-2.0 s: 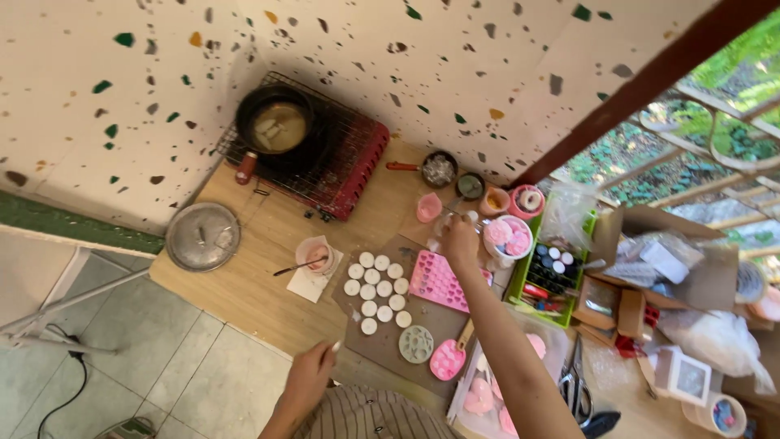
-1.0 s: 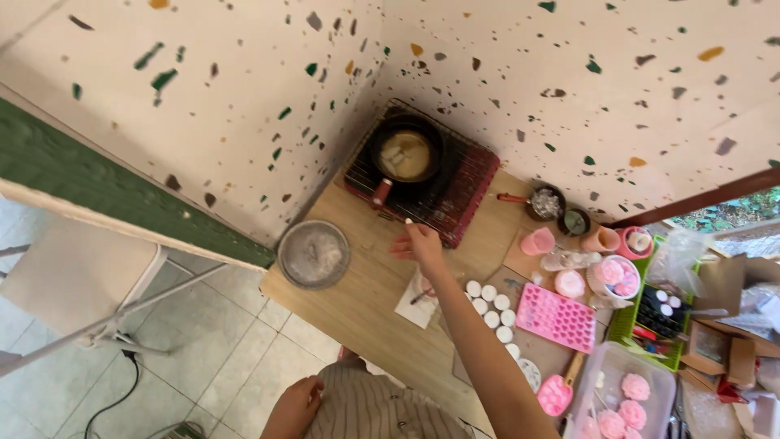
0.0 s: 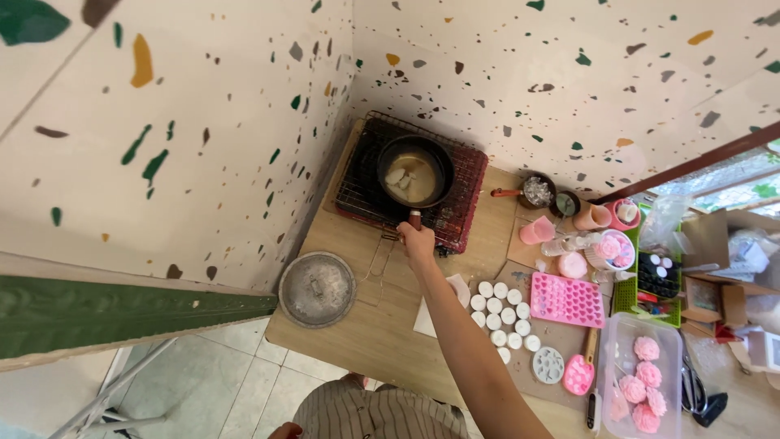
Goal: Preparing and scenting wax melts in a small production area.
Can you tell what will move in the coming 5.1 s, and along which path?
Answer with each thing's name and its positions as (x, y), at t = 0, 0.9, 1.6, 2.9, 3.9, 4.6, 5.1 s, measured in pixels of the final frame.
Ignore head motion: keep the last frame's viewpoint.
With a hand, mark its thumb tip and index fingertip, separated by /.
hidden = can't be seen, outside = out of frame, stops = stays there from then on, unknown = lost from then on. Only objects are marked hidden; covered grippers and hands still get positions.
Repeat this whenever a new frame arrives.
black saucepan with red-brown handle: (414, 173) (493, 253) (495, 263) (469, 194) (397, 159) stops
thin metal stirring spoon: (440, 306) (440, 306) (440, 306) (440, 306) (440, 306) (457, 304) (453, 301)
left hand: (294, 438)/(296, 430) (341, 422)/(340, 418) outside (328, 424)/(326, 420) (339, 376)/(338, 368) (438, 316)/(438, 280) (436, 314)/(437, 279)
right hand: (400, 226)/(405, 231) (494, 317)/(497, 322) (500, 325)/(504, 330) (483, 260)/(488, 264) (437, 266)/(440, 256) (467, 307)/(466, 305) (460, 302)/(460, 306)

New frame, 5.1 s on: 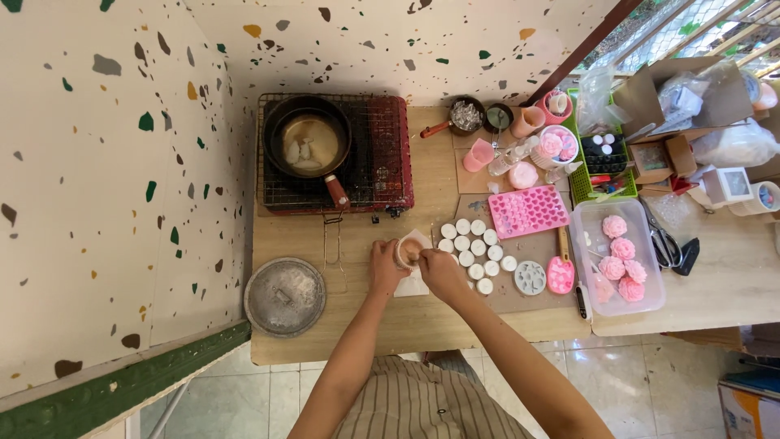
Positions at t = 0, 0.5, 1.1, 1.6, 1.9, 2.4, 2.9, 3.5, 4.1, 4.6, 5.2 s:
right hand: (421, 256)/(423, 259) (416, 249)/(414, 244) (429, 245)/(429, 247) (431, 247)/(431, 249) (427, 253)/(428, 248) (427, 255)/(429, 251) (439, 241)/(437, 247) (422, 264)/(414, 249) (423, 253)/(420, 248) (418, 251)/(419, 250) (415, 249)/(412, 246)

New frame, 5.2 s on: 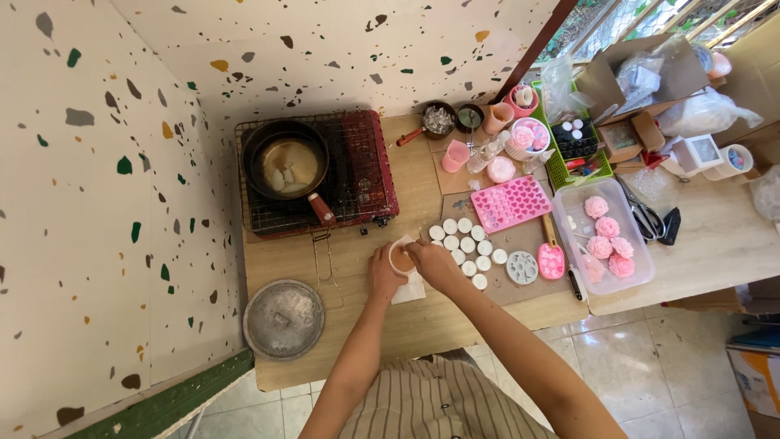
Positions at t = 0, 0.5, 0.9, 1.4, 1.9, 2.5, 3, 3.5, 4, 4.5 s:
translucent plastic pouring cup: (403, 257) (417, 255) (467, 254) (518, 245) (538, 240) (546, 239) (547, 238) (662, 309) outside (677, 293)
thin metal stirring spoon: (405, 251) (418, 251) (491, 257) (559, 251) (584, 251) (590, 251) (601, 248) (757, 332) hidden hidden
left hand: (408, 279)/(394, 244) (423, 275)/(407, 240) (481, 275)/(453, 234) (521, 274)/(502, 224) (540, 264)/(521, 220) (550, 266)/(532, 218) (550, 268)/(533, 218) (654, 333)/(641, 250) outside (657, 332)/(647, 242)
right hand: (408, 254)/(405, 251) (427, 255)/(427, 251) (496, 273)/(496, 261) (560, 276)/(564, 260) (585, 278)/(588, 264) (603, 290)/(605, 274) (604, 287)/(607, 269) outside unknown

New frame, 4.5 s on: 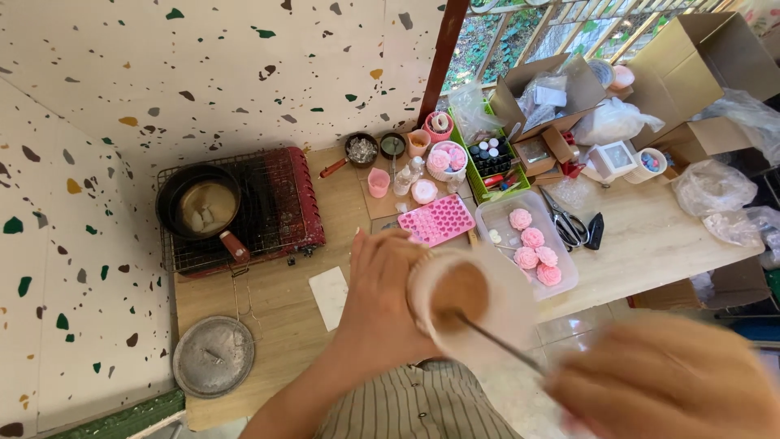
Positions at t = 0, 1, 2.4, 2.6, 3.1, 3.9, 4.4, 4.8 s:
translucent plastic pouring cup: (467, 302) (400, 238) (394, 244) (393, 245) (391, 245) stops
thin metal stirring spoon: hidden (409, 237) (393, 250) (393, 249) (386, 243) (388, 250) (382, 242) (384, 243)
left hand: (463, 341)/(428, 258) (415, 263)/(383, 229) (409, 269)/(377, 236) (407, 269)/(378, 237) (406, 271)/(376, 237) stops

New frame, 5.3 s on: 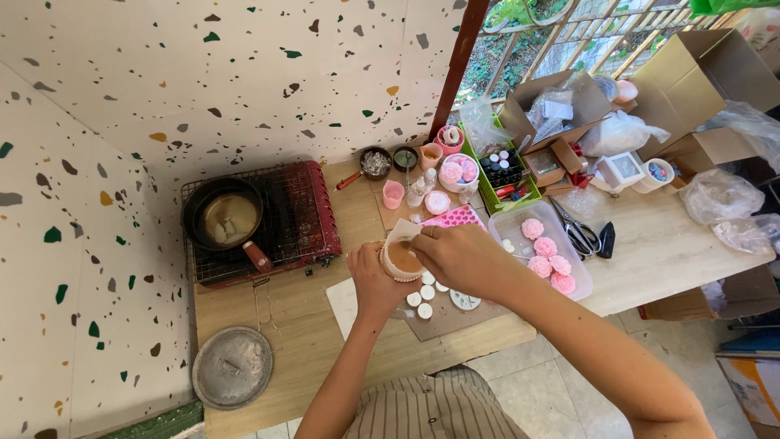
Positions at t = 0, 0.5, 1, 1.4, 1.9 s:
translucent plastic pouring cup: (402, 255) (402, 257) (385, 264) (359, 294) (356, 307)
thin metal stirring spoon: (408, 246) (409, 259) (384, 272) (356, 294) (371, 308)
left hand: (421, 279)/(388, 247) (420, 281)/(388, 247) (401, 292)/(374, 255) (375, 312)/(345, 284) (370, 322)/(346, 299)
right hand: (417, 260)/(411, 251) (415, 263)/(414, 256) (394, 276)/(391, 270) (360, 295)/(358, 290) (393, 319)/(397, 305)

